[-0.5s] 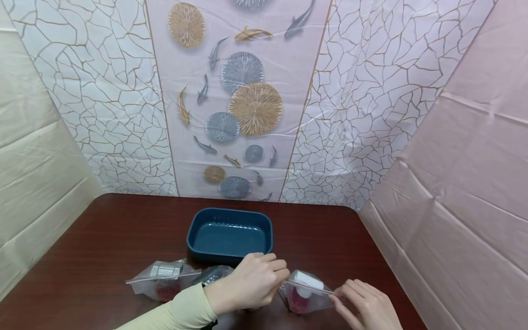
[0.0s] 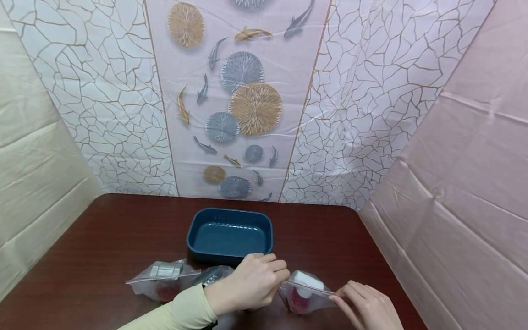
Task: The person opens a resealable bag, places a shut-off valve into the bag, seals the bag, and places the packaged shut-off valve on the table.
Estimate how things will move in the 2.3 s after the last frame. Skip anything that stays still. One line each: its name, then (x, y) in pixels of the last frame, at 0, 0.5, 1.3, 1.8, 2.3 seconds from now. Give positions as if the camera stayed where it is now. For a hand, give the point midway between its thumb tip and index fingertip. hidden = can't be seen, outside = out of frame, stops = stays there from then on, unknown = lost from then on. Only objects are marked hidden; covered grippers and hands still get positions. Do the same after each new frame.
right hand: (338, 297) (342, 300) (337, 300) (327, 296) (324, 296)

